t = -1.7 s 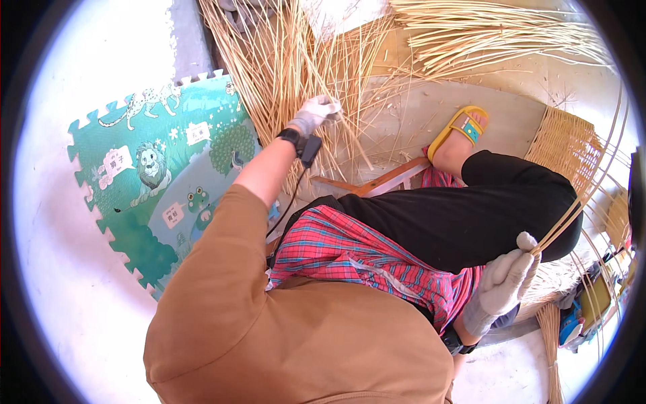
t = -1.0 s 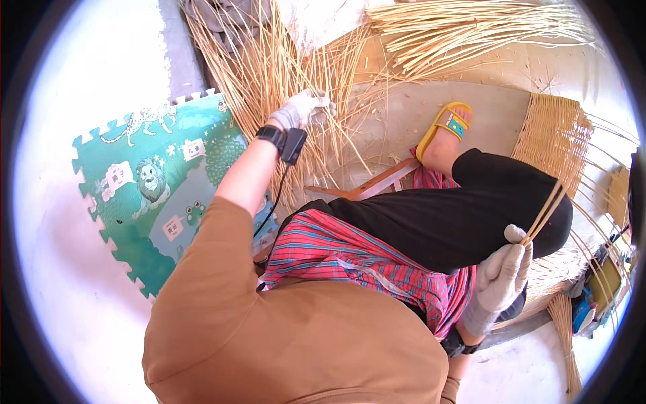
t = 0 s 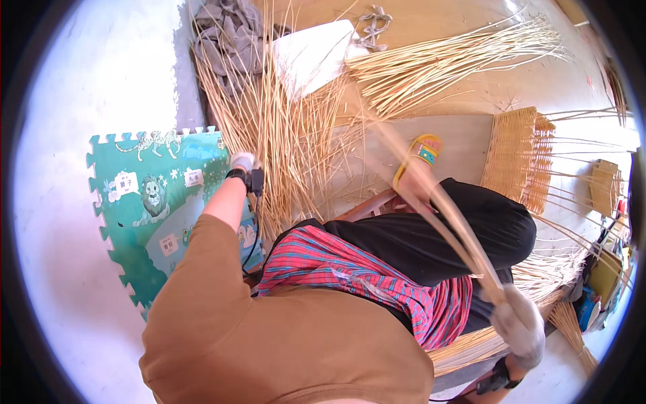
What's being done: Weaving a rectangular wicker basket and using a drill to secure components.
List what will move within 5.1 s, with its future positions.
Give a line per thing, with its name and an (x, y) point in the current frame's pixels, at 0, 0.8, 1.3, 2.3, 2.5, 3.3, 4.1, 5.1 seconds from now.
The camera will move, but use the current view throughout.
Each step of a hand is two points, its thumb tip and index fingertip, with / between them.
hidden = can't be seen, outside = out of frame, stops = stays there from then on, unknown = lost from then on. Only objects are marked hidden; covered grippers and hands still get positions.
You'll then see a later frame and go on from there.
bunch of thin wicker rods: (454, 222) (479, 300) (481, 295) (487, 310) (484, 314) (502, 256) (361, 383) (312, 397)
red-handled pruning shears: hidden (467, 319) (453, 294) (457, 305) (467, 309) hidden (454, 310) (454, 310)
left hand: (256, 156)/(254, 156) (472, 304)/(464, 301) (480, 297)/(466, 296) (488, 305)/(478, 304) (485, 309)/(475, 307) (485, 289)/(490, 288) (463, 331)/(464, 339) (489, 300)/(488, 303)
right hand: (499, 301)/(488, 289) (454, 349)/(452, 347) (442, 291)/(452, 306) (458, 310)/(461, 309) (470, 314)/(474, 314) (496, 326)/(507, 328) (379, 352)/(379, 351) (334, 389)/(329, 385)

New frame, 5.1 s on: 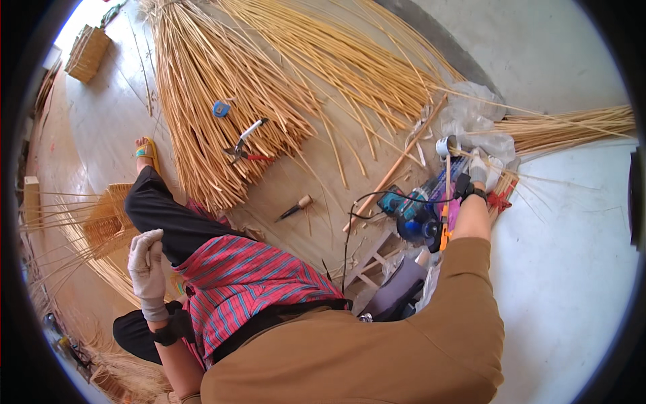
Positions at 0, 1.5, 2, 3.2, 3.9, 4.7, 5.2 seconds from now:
bunch of thin wicker rods: (500, 170) (184, 231) (190, 225) (178, 237) (167, 248) (162, 236) (153, 237)
unfinished rectangular wicker basket with long stakes: (109, 219) (112, 231) (132, 241) (133, 243) (139, 233) (129, 254) (133, 259)
left hand: (157, 244)/(159, 234) (158, 267)/(164, 252) (168, 246)/(174, 234) (168, 241)/(171, 233) (170, 240)/(168, 237) (160, 259)/(161, 251) (150, 249)/(151, 233)
right hand: (475, 148)/(474, 154) (126, 216)/(115, 203) (160, 235)/(158, 230) (162, 243)/(169, 250) (169, 242)/(173, 245) (135, 263)/(145, 272) (151, 249)/(160, 244)

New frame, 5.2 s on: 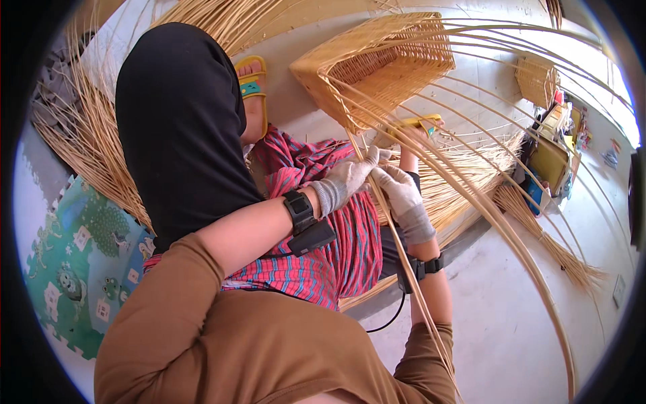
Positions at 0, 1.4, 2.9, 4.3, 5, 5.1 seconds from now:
bunch of thin wicker rods: (399, 247) (411, 227) (383, 205) (377, 268) (373, 256) (373, 257)
unfinished rectangular wicker basket with long stakes: (373, 69) (371, 69) (432, 74) (368, 125) stops
left hand: (376, 153)/(386, 162) (367, 138)/(374, 151) (340, 119)/(347, 128) (342, 184)/(354, 203) (341, 176)/(351, 188) (340, 178)/(350, 190)
right hand: (379, 168)/(370, 169) (379, 151)/(373, 156) (423, 108)/(433, 91) (347, 212)/(341, 216) (359, 206)/(352, 214) (358, 208)/(351, 214)

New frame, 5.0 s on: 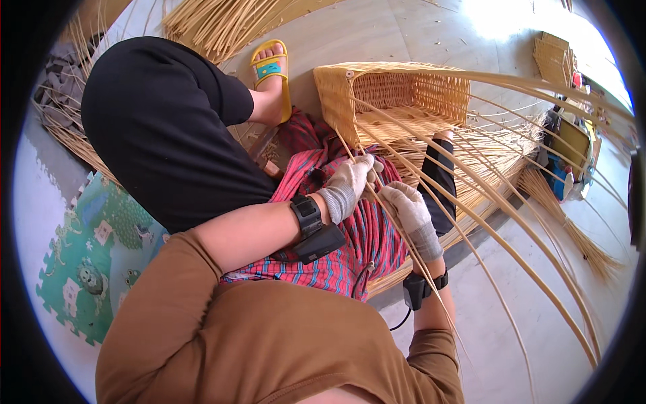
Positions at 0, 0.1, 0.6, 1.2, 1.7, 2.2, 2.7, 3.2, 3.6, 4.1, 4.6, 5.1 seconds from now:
bunch of thin wicker rods: (404, 237) (404, 238) (410, 254) (410, 249) (408, 240) (396, 230) (380, 205) (380, 205) (394, 227) (406, 254) (426, 252) (415, 252)
unfinished rectangular wicker basket with long stakes: (392, 103) (391, 103) (392, 103) (393, 100) (393, 103) (408, 96) (406, 96) (436, 96) (424, 101) (414, 99) stops
left hand: (369, 154)/(380, 166) (368, 157)/(379, 169) (364, 160)/(372, 175) (364, 164)/(371, 174) (363, 159)/(367, 169) (371, 146)/(372, 145) (351, 109)/(347, 104) (346, 100)/(343, 102) (365, 131)/(370, 145) (390, 173)/(383, 187) (386, 158)/(388, 175) (383, 162)/(388, 174)
right hand: (388, 185)/(381, 193) (388, 187)/(381, 194) (377, 208)/(374, 204) (370, 173)/(362, 180) (368, 169)/(360, 175) (419, 148)/(409, 145) (353, 136)/(359, 126) (390, 132)/(405, 119) (373, 156)/(396, 134) (392, 184)/(384, 194) (390, 176)/(389, 188) (388, 170)/(386, 181)

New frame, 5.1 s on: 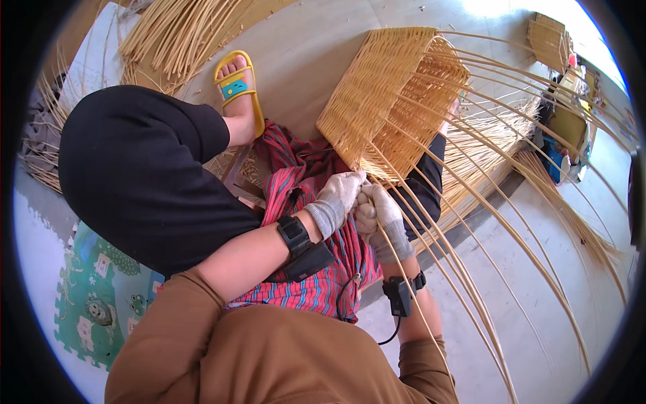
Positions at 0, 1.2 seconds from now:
right hand: (366, 184)/(365, 198) (419, 192)/(415, 187)

